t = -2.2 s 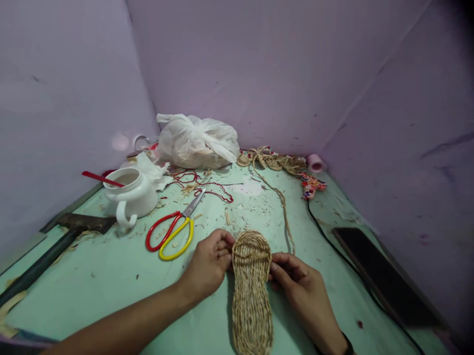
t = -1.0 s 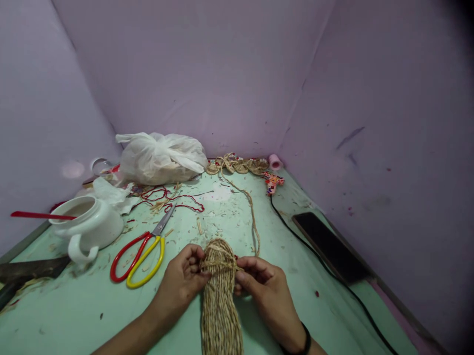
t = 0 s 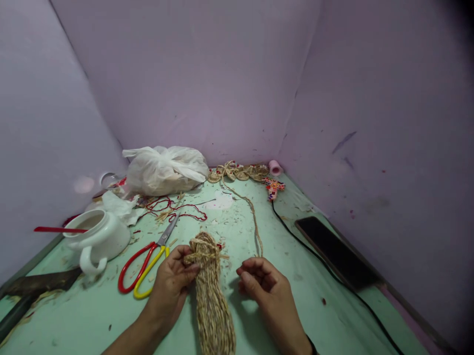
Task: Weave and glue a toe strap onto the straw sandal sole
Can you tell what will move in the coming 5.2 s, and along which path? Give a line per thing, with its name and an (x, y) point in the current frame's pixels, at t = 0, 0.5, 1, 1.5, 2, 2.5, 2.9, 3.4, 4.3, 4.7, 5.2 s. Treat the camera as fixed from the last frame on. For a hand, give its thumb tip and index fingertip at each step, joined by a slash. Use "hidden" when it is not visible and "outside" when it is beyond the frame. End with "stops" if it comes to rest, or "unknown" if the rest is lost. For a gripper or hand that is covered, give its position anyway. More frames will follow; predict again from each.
woven straw sandal sole: (211, 296) (209, 298) (216, 300) (215, 301) (218, 291) (219, 298) (217, 298) (213, 309) (212, 306) (212, 307) (207, 320)
left hand: (204, 267)/(191, 252) (213, 279)/(206, 257) (214, 278)/(205, 265) (214, 278)/(203, 267) (207, 266)/(195, 257) (197, 262)/(200, 258) (194, 279)/(206, 274) (185, 292)/(196, 296) (186, 291)/(197, 296) (189, 297)/(198, 303) (192, 304)/(199, 309)
right hand: (240, 272)/(244, 270) (252, 274)/(250, 277) (235, 284)/(229, 271) (232, 290)/(232, 288) (230, 274)/(238, 264) (223, 277)/(235, 272) (221, 282)/(236, 275) (215, 291)/(230, 283) (214, 291)/(228, 282) (209, 271)/(193, 273) (199, 288)/(192, 304)

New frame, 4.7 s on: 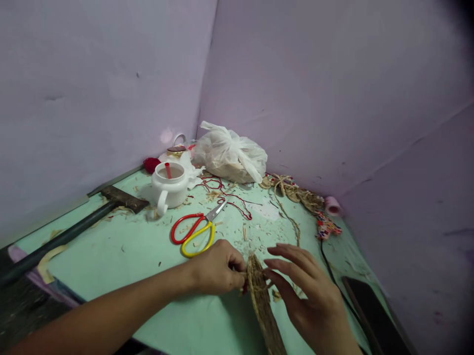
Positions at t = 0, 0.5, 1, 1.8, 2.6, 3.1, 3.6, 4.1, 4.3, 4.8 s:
woven straw sandal sole: (263, 308) (263, 318) (271, 345) (267, 339) (269, 339) (272, 342) (273, 322) (280, 325) (276, 323) (276, 322)
left hand: (240, 282)/(245, 293) (245, 292)/(250, 300) (256, 314)/(256, 313) (244, 303)/(242, 306) (244, 291)/(243, 307) (260, 296)/(252, 301) (261, 274)/(253, 278) (271, 270)/(257, 283) (267, 270)/(259, 272) (269, 275)/(262, 272)
right hand: (275, 275)/(262, 268) (260, 283)/(248, 292) (275, 311)/(263, 316) (265, 303)/(257, 309) (265, 296)/(256, 299) (266, 291)/(257, 285) (293, 276)/(284, 265) (295, 274)/(287, 276) (289, 273)/(284, 276) (290, 271)/(286, 276)

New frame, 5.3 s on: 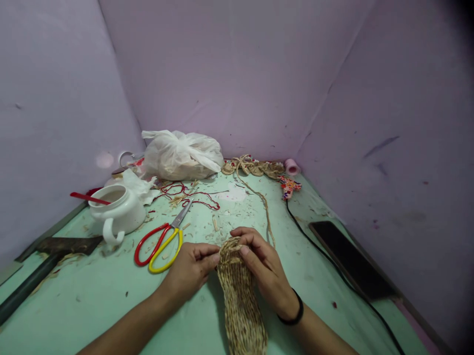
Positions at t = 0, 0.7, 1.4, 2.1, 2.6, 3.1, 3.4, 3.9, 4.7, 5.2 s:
woven straw sandal sole: (239, 300) (239, 298) (231, 288) (227, 283) (227, 287) (228, 286) (232, 287) (233, 289) (236, 294) (240, 310)
left hand: (231, 259)/(234, 259) (225, 253)/(227, 265) (220, 245)/(219, 252) (209, 241)/(211, 245) (212, 242)/(209, 251) (212, 242)/(211, 250) (215, 245)/(216, 247) (217, 247)/(221, 250) (225, 261)/(229, 266) (226, 272)/(230, 286)
right hand: (243, 248)/(239, 252) (247, 246)/(236, 248) (239, 267)/(237, 262) (244, 251)/(241, 248) (239, 254)/(236, 252) (246, 251)/(244, 251) (250, 244)/(242, 235) (243, 251)/(238, 253) (240, 252)/(241, 253) (225, 289)/(227, 268)

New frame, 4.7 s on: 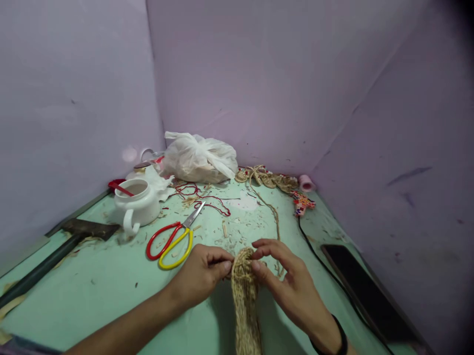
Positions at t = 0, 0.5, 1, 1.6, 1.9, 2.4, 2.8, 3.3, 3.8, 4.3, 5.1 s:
woven straw sandal sole: (246, 304) (250, 321) (259, 327) (252, 328) (253, 328) (229, 311) (233, 305) (232, 314) outside outside outside
left hand: (237, 268)/(240, 274) (238, 279)/(240, 294) (232, 276)/(235, 291) (230, 286)/(236, 295) (226, 282)/(229, 295) (217, 268)/(219, 281) (226, 262)/(224, 271) (224, 271)/(231, 269) (228, 306)/(237, 319) (221, 315)/(223, 326) (218, 320)/(214, 329)
right hand: (253, 261)/(252, 263) (236, 296)/(238, 276) (239, 290)/(237, 279) (233, 301)/(234, 279) (233, 298)/(232, 277) (250, 276)/(246, 260) (251, 274)/(243, 266) (252, 285)/(244, 278) (241, 293)/(235, 289) (227, 309)/(227, 313) (224, 310)/(226, 317)

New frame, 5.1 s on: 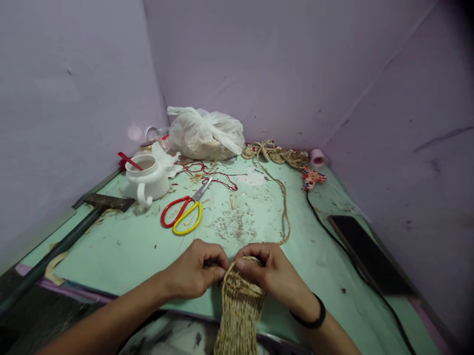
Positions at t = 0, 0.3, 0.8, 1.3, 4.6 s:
woven straw sandal sole: (240, 313) (241, 313) (243, 311) (241, 307) (230, 236)
floral-patterned hot glue gun: (312, 177) (312, 177) (312, 177) (312, 177) (294, 217)
left hand: (227, 272)/(225, 279) (236, 274)/(227, 272) (240, 268)/(223, 289) (232, 271)/(221, 289) (229, 216)/(220, 230)
right hand: (233, 264)/(234, 270) (233, 263)/(234, 270) (236, 263)/(237, 270) (251, 244)/(244, 254) (279, 220)/(281, 220)

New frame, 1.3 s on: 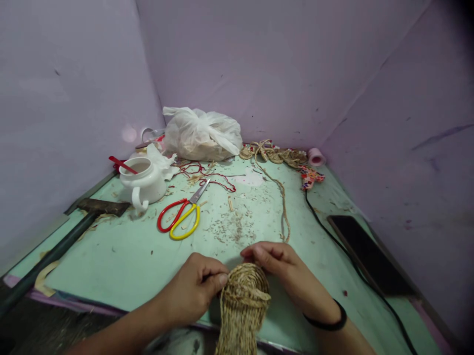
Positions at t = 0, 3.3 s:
woven straw sandal sole: (241, 316) (228, 241)
floral-patterned hot glue gun: (311, 177) (293, 218)
left hand: (231, 278)/(220, 297) (227, 219)/(219, 234)
right hand: (250, 249)/(243, 259) (279, 222)/(281, 222)

